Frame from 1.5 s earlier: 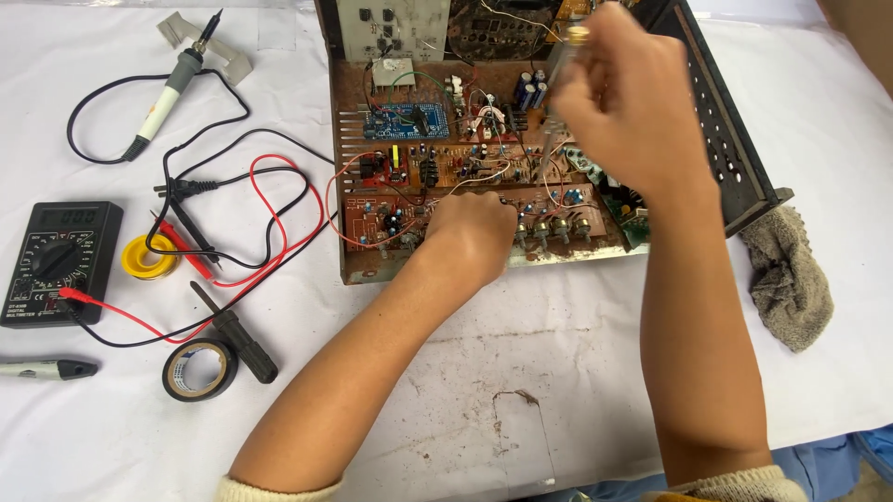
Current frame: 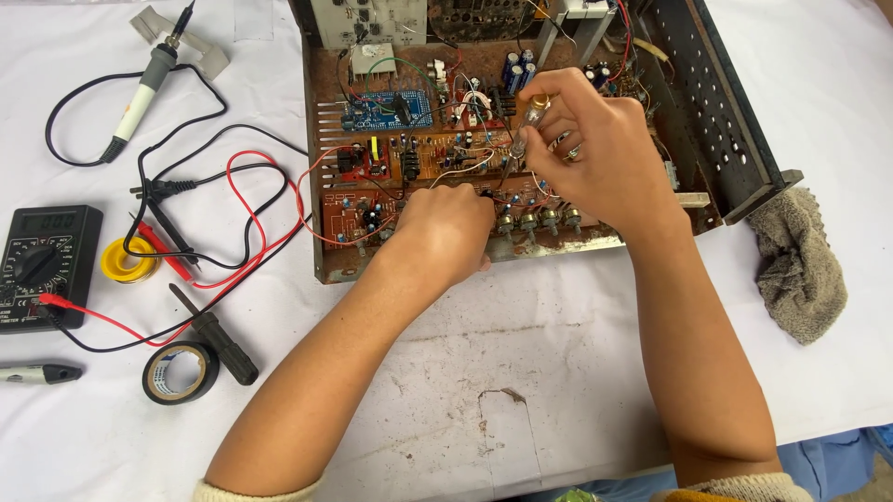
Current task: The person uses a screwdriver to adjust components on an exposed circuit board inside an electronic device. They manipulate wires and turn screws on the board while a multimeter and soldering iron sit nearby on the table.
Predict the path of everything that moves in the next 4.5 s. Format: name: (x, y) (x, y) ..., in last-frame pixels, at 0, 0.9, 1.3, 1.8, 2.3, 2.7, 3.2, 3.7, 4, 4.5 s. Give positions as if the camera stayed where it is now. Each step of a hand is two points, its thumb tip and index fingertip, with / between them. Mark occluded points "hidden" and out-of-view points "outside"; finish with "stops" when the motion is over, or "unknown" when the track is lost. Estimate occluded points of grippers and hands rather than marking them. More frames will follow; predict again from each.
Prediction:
right hand: (528, 134)/(526, 104) (537, 129)/(533, 100) (532, 134)/(528, 107) (531, 139)/(525, 112) (537, 133)/(534, 105) (538, 134)/(535, 105) (540, 133)/(537, 104) (543, 129)/(542, 102) (542, 127)/(542, 99) (546, 127)/(546, 96)

